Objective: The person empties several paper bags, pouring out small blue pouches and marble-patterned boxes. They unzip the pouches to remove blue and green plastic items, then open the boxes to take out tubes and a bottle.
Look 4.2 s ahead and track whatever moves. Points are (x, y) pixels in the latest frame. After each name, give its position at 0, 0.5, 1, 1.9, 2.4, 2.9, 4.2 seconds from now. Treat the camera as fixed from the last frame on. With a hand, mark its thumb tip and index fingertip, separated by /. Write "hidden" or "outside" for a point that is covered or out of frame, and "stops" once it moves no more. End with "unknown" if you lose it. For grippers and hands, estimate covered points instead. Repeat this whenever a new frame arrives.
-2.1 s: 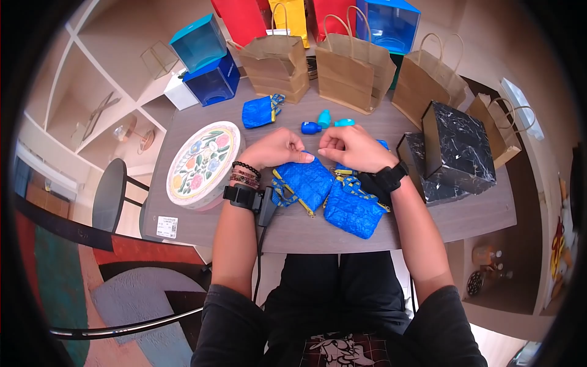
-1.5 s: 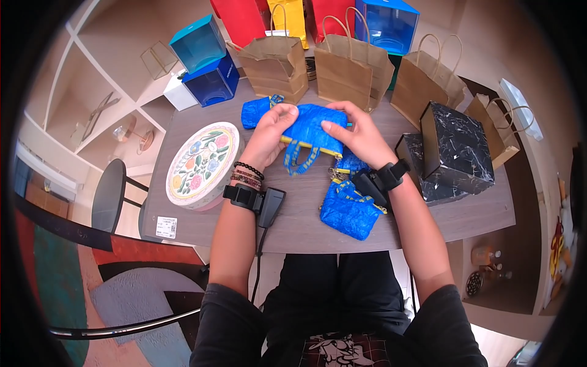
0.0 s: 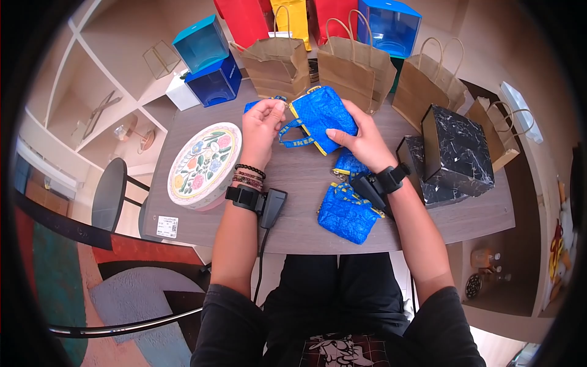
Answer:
blue zip pouch with yellow zipper: (323, 117) (331, 114) (327, 114) (327, 108) (325, 109) (323, 113) (261, 85)
left hand: (284, 104)/(286, 105) (298, 112)/(300, 111) (306, 121)/(304, 118) (305, 115)/(301, 113) (301, 113)/(298, 111) (303, 118)/(300, 117) (256, 101)/(254, 98)
right hand: (326, 132)/(329, 102) (336, 128)/(338, 101) (342, 124)/(345, 93) (341, 118)/(344, 92) (338, 114)/(341, 94) (338, 114)/(338, 98) (343, 109)/(348, 98)

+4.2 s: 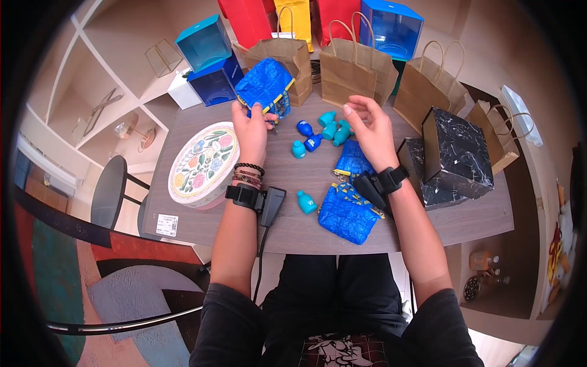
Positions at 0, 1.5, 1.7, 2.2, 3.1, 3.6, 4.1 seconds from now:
blue zip pouch with yellow zipper: (264, 85) (264, 106) stops
blue zip pouch with yellow zipper: (349, 216) (349, 216) (349, 216) (349, 216) (342, 224) (335, 206) (329, 144)
small teal plastic bottle-shaped toy: (306, 202) (306, 202) (306, 202) (297, 195) (294, 174) stops
left hand: (258, 101)/(257, 97) (252, 104)/(242, 97) (290, 112)/(288, 107) (288, 111)/(286, 108) (300, 120)/(299, 112) (311, 117)/(310, 114) (329, 141)/(324, 127)
right hand: (344, 110)/(350, 100) (346, 110)/(349, 104) (339, 117)/(339, 114) (313, 223)/(305, 216) (339, 202)/(334, 183) (335, 182)/(331, 174) (344, 113)/(340, 111)

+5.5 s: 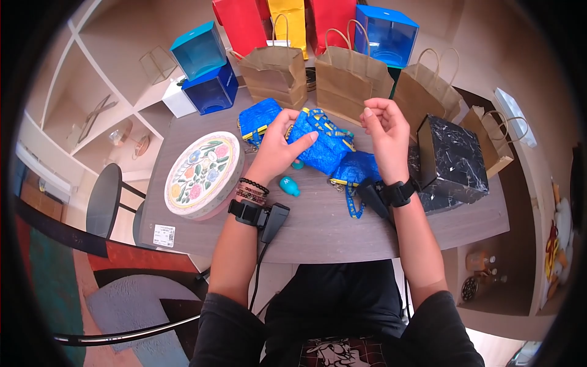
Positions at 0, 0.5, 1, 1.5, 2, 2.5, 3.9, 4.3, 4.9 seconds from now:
blue zip pouch with yellow zipper: (320, 144) (312, 126) (330, 141) (330, 170) (337, 163) (331, 173) (350, 137) (339, 142) (327, 121)
left hand: (316, 133)/(308, 122) (306, 125)/(297, 107) (307, 132)/(312, 122) (317, 138)/(322, 137) (310, 132)/(314, 126) (320, 146)/(323, 142) (308, 141)/(308, 136) (309, 143)/(315, 136) (306, 128)/(301, 141)
right hand: (365, 110)/(364, 105) (341, 120)/(341, 121) (346, 119)/(347, 120) (327, 141)/(329, 144) (340, 128)/(340, 137) (328, 141)/(333, 145) (368, 112)/(364, 121) (354, 114)/(352, 123) (345, 113)/(336, 127)

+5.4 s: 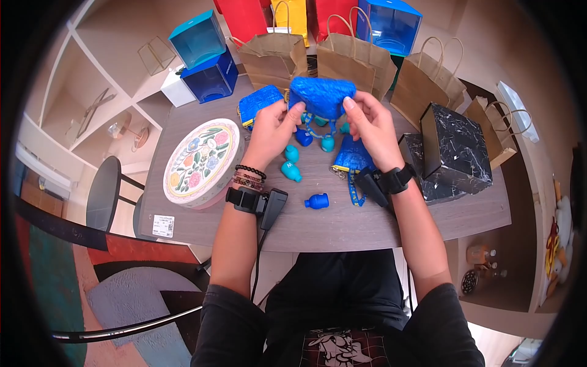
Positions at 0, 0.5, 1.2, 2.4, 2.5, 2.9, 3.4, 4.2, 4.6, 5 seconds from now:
blue zip pouch with yellow zipper: (321, 97) (289, 75) (315, 94) (257, 82) (243, 83) (223, 109) stops
blue zip pouch with yellow zipper: (352, 156) (352, 156) (352, 156) (352, 156) (352, 156) (354, 156) (354, 160) (341, 144) (341, 152) (347, 142)
small blue plastic bottle-shaped toy: (317, 201) (313, 172) (312, 157) stops
left hand: (302, 105)/(300, 115) (279, 92)/(282, 107) (298, 104)/(299, 115) (256, 89)/(240, 87) (250, 90)/(226, 87) (246, 95)/(226, 91) (288, 101)/(285, 95) (321, 130)/(321, 125) (318, 133)/(316, 125) (319, 125)/(320, 123)
right hand: (345, 101)/(342, 106) (312, 216)/(315, 207) (329, 117)/(341, 107) (347, 104)/(348, 98) (350, 102)/(350, 98) (349, 127)/(359, 120) (347, 146)/(355, 138) (342, 114)/(348, 119) (330, 123)/(329, 122) (346, 109)/(345, 115)

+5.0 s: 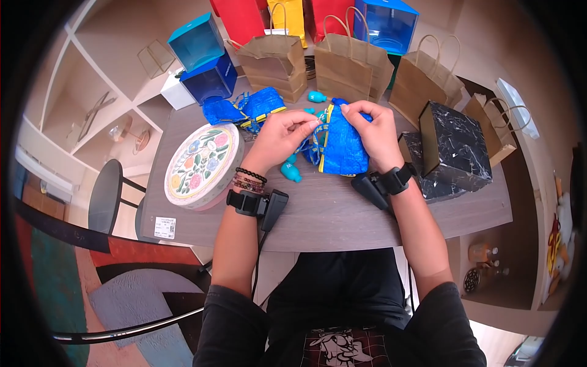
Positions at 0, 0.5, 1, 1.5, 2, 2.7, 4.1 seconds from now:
blue zip pouch with yellow zipper: (345, 141) (346, 130) (334, 135) (336, 134) (332, 136) (347, 122) (320, 102)
left hand: (317, 125)/(318, 123) (315, 128)/(316, 125) (303, 131)/(307, 121) (313, 134)/(314, 127) (303, 113)/(306, 127) (318, 135)/(311, 125) (302, 111)/(298, 110)
right hand: (344, 109)/(343, 115) (363, 100)/(360, 108) (349, 102)/(350, 108) (352, 101)/(353, 107) (350, 103)/(350, 110) (368, 101)/(364, 110) (339, 106)/(336, 106)

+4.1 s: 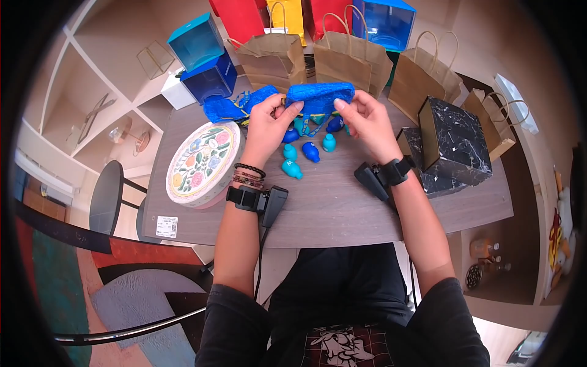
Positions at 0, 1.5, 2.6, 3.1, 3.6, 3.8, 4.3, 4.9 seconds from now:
blue zip pouch with yellow zipper: (320, 98) (224, 93) (230, 97) stops
left hand: (302, 108)/(299, 107) (244, 99)/(236, 98) (254, 93)/(248, 85) (264, 93)/(262, 88) (247, 93)/(244, 88) (220, 106)/(215, 100) (194, 189)/(169, 168) (178, 179)/(177, 190)
right hand: (339, 101)/(336, 102) (348, 97)/(339, 109) (345, 101)/(341, 108) (342, 126)/(342, 129) (275, 124)/(274, 123) (260, 125)/(259, 125) (225, 133)/(233, 122) (221, 140)/(233, 129)

